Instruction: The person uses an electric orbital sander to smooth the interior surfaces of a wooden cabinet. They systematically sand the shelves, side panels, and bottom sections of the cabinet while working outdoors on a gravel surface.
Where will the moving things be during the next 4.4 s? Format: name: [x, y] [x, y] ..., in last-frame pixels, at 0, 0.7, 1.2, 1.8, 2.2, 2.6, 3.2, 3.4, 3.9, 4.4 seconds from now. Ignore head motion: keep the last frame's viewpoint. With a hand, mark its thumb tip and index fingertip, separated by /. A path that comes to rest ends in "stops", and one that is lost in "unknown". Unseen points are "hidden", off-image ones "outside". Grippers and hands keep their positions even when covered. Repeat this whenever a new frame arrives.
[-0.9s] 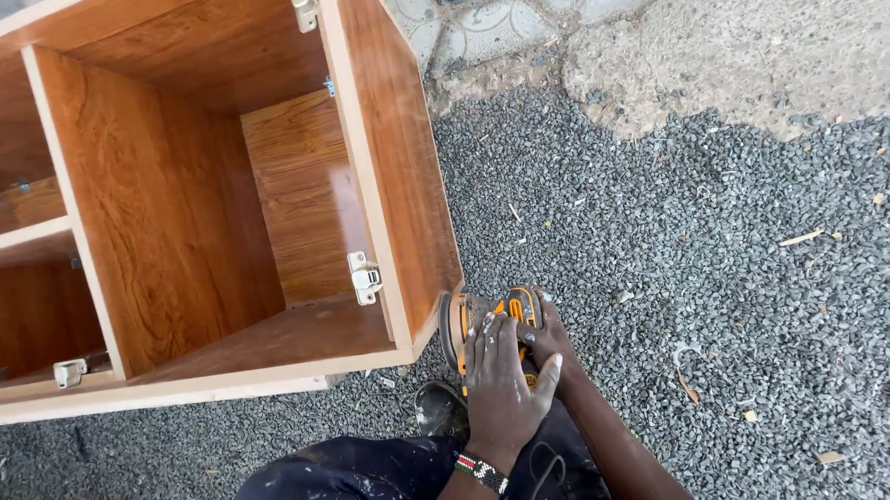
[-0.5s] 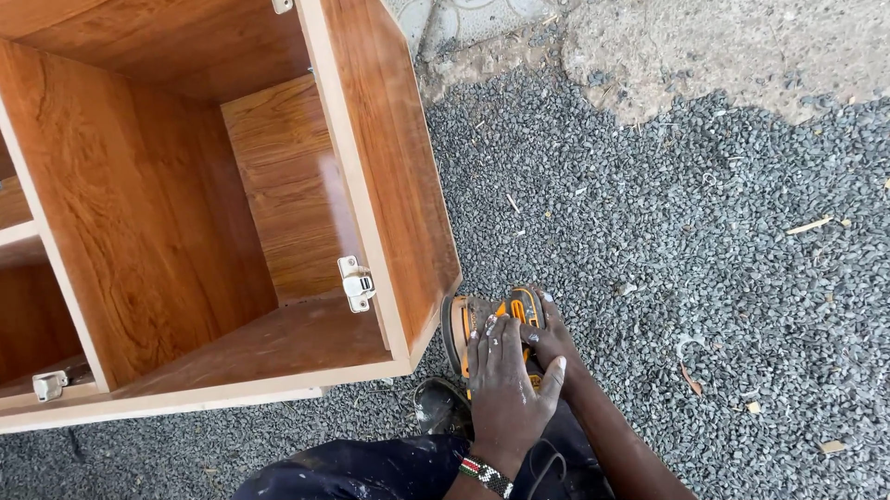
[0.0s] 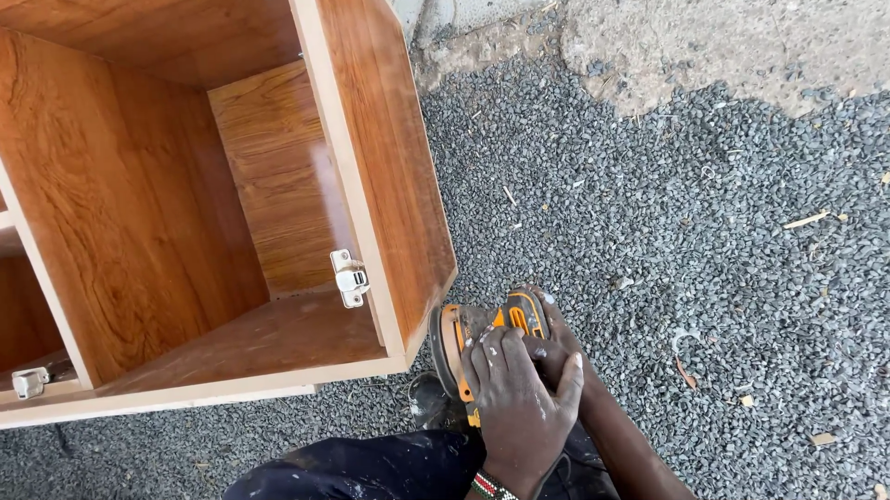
orange and black orbital sander: [494, 340] [499, 308] [498, 319] [500, 323] [501, 299] [497, 288] [496, 312] [497, 314] [499, 296] [498, 294]
left hand: [576, 353]/[520, 332] [557, 322]/[521, 297] [568, 318]/[531, 323] [570, 318]/[526, 322] [549, 302]/[521, 291] [538, 289]/[516, 280] [542, 297]/[516, 296] [541, 298]/[517, 303] [538, 298]/[517, 289] [535, 298]/[517, 293]
right hand: [517, 329]/[529, 297] [560, 337]/[563, 307] [558, 344]/[560, 311] [521, 314]/[522, 278] [517, 291]/[523, 267] [514, 279]/[527, 256] [518, 305]/[519, 276] [520, 304]/[517, 276] [514, 295]/[522, 265] [512, 294]/[520, 269]

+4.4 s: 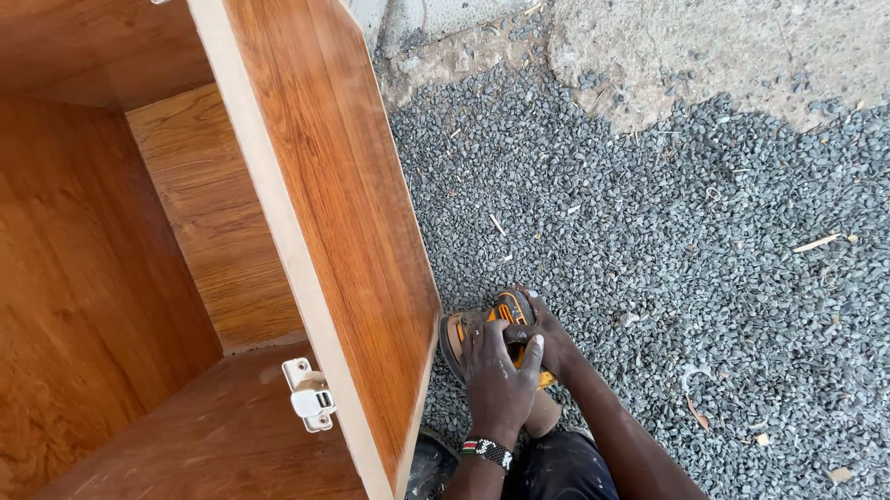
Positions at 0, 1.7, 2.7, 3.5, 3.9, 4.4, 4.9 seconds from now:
orange and black orbital sander: [491, 333] outside outside outside [199, 12] outside outside
left hand: [536, 341]/[513, 334] outside [403, 477]/[340, 374] outside outside outside outside
right hand: [506, 331]/[511, 297] outside/[575, 477] unknown

